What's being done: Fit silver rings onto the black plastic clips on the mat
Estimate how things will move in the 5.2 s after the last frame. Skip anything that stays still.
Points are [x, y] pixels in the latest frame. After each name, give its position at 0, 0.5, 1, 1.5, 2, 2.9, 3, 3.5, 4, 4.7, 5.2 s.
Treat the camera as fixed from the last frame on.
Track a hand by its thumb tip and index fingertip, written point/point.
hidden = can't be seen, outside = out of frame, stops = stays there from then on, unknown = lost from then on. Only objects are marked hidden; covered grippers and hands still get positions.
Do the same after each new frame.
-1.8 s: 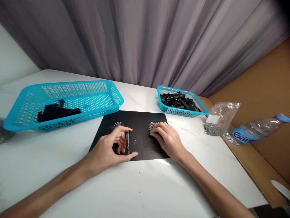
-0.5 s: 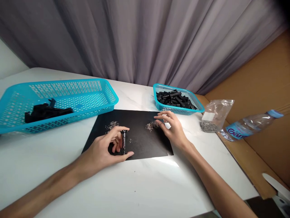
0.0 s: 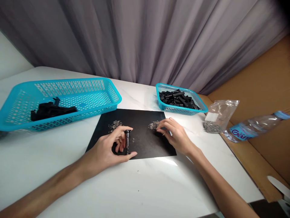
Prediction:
black plastic clip: [127, 142] [131, 144] [132, 144] [133, 145] [135, 146] [136, 147] [136, 147] [136, 148] [136, 148] [136, 149] [135, 150]
thin metal tool: hidden hidden [159, 140] [161, 140] [158, 142] [150, 152] [152, 153] [149, 158] [150, 158] [150, 158] [144, 165]
left hand: [135, 152]/[132, 131] [140, 156]/[138, 132] [141, 157]/[137, 133] [142, 156]/[140, 132] [143, 159]/[141, 134] [141, 155]/[141, 134] [141, 155]/[142, 134] [142, 157]/[142, 134] [141, 155]/[142, 134] [142, 159]/[142, 134] [141, 159]/[142, 137]
right hand: [160, 129]/[157, 132] [149, 134]/[149, 137] [144, 139]/[141, 136] [146, 140]/[144, 137] [145, 135]/[141, 138] [142, 135]/[141, 139] [143, 135]/[142, 137] [143, 140]/[141, 139] [143, 140]/[140, 142] [144, 141]/[142, 141] [142, 147]/[135, 143]

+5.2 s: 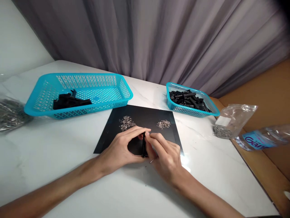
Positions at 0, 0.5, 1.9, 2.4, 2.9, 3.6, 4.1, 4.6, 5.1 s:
black plastic clip: [144, 145] [144, 144] [162, 114] [203, 104] hidden hidden hidden hidden hidden
black plastic clip: hidden hidden hidden hidden [49, 72] [139, 133] [140, 137] stops
thin metal tool: [153, 160] [170, 139] hidden hidden hidden hidden hidden hidden hidden
left hand: [149, 154]/[151, 132] [150, 159]/[151, 132] [131, 127]/[125, 107] [72, 92]/[71, 87] [54, 60]/[48, 62] [139, 139]/[131, 133] [144, 156]/[146, 125] [144, 148]/[145, 124] [140, 147]/[147, 126]
right hand: [151, 142]/[145, 138] [177, 124]/[164, 136] [165, 123]/[164, 119] [199, 99]/[199, 96] [141, 148]/[136, 139] [150, 138]/[148, 142] [153, 134]/[151, 136] [149, 142]/[148, 143] [145, 147]/[144, 148]

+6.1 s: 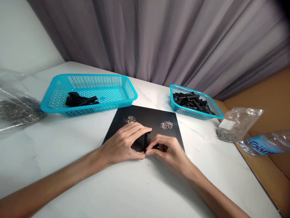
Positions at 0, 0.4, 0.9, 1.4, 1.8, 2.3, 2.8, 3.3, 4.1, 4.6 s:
black plastic clip: [146, 141] [145, 138] [144, 136] [142, 136] [142, 132] [143, 133] [143, 133] [145, 135] [149, 143] [150, 143]
thin metal tool: hidden [169, 144] [156, 143] [170, 143] hidden hidden hidden hidden hidden hidden
left hand: [143, 146]/[151, 131] [145, 146]/[150, 127] [146, 145]/[149, 126] [143, 144]/[147, 126] [146, 140]/[145, 123] [146, 141]/[146, 125] [146, 141]/[146, 124] [147, 145]/[148, 123] [149, 154]/[150, 130] [149, 155]/[152, 131]
right hand: [145, 151]/[146, 153] [171, 131]/[161, 139] [162, 135]/[156, 140] [182, 127]/[170, 138] [165, 129]/[161, 121] [164, 124]/[160, 125] [167, 123]/[163, 125] [168, 124]/[168, 126] [159, 131]/[160, 131] [159, 135]/[157, 135]

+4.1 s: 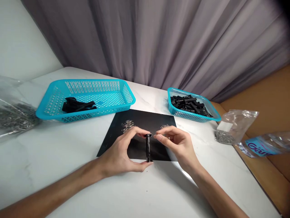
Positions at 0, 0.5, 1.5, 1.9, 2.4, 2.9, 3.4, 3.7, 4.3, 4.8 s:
black plastic clip: [148, 148] [149, 148] [149, 149] [147, 146] [148, 151] [147, 149] [147, 149] [147, 148] [201, 104] hidden
thin metal tool: hidden hidden hidden hidden hidden [165, 134] [157, 139] [170, 138] hidden hidden
left hand: [148, 160]/[149, 135] [148, 161]/[150, 136] [147, 158]/[150, 138] [147, 158]/[147, 135] [146, 161]/[151, 141] [147, 161]/[149, 138] [147, 160]/[150, 138] [146, 158]/[149, 136] [82, 98]/[79, 100] [90, 102]/[83, 103]
right hand: [158, 136]/[158, 136] [158, 140]/[156, 140] [156, 146]/[147, 141] [155, 136]/[150, 134] [151, 140]/[154, 142] [169, 130]/[162, 137] [161, 136]/[154, 141] [175, 130]/[165, 139] [201, 102]/[201, 104] [138, 144]/[131, 137]

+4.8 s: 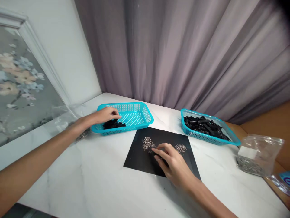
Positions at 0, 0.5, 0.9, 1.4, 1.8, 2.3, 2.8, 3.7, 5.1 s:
black plastic clip: [113, 115] [108, 108] [144, 138] [152, 143] [156, 147] [157, 145] [160, 150] [162, 153] [161, 158]
thin metal tool: hidden [160, 156] [164, 157] [165, 158] [175, 156] [174, 152] [176, 151] hidden [174, 164]
left hand: [123, 118]/[118, 118] [117, 101]/[112, 98] [154, 134]/[158, 134] [158, 154]/[158, 132] [162, 160]/[160, 139] [161, 147]/[161, 142] [162, 153]/[162, 159] [161, 161]/[167, 141] [159, 163]/[167, 148]
right hand: [159, 156]/[153, 150] [158, 151]/[156, 155] [161, 154]/[157, 153] [162, 153]/[159, 155] [169, 154]/[164, 156] [169, 152]/[168, 150] [170, 152]/[169, 148] [170, 163]/[165, 166] [162, 166]/[164, 169]

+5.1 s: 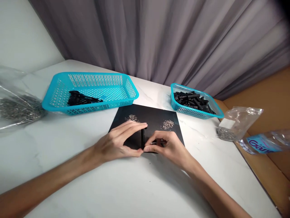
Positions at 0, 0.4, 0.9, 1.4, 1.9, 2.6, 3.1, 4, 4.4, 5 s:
black plastic clip: [143, 139] [141, 135] [141, 135] [139, 134] [140, 127] [142, 129] [144, 122] [152, 138] stops
thin metal tool: [157, 143] [166, 138] [152, 140] [151, 142] hidden hidden [156, 134] hidden hidden hidden
left hand: [141, 144]/[150, 127] [142, 144]/[145, 122] [141, 144]/[144, 123] [140, 143]/[143, 121] [142, 137]/[141, 116] [145, 139]/[144, 118] [150, 132]/[144, 112] [154, 154]/[152, 125] [153, 153]/[152, 125] [151, 152]/[151, 126]
right hand: [143, 147]/[146, 149] [169, 126]/[162, 133] [160, 131]/[159, 136] [163, 134]/[159, 139] [174, 138]/[168, 130] [176, 133]/[177, 135] [153, 136]/[154, 133] [159, 130]/[155, 129] [157, 129]/[153, 128] [160, 132]/[153, 130]

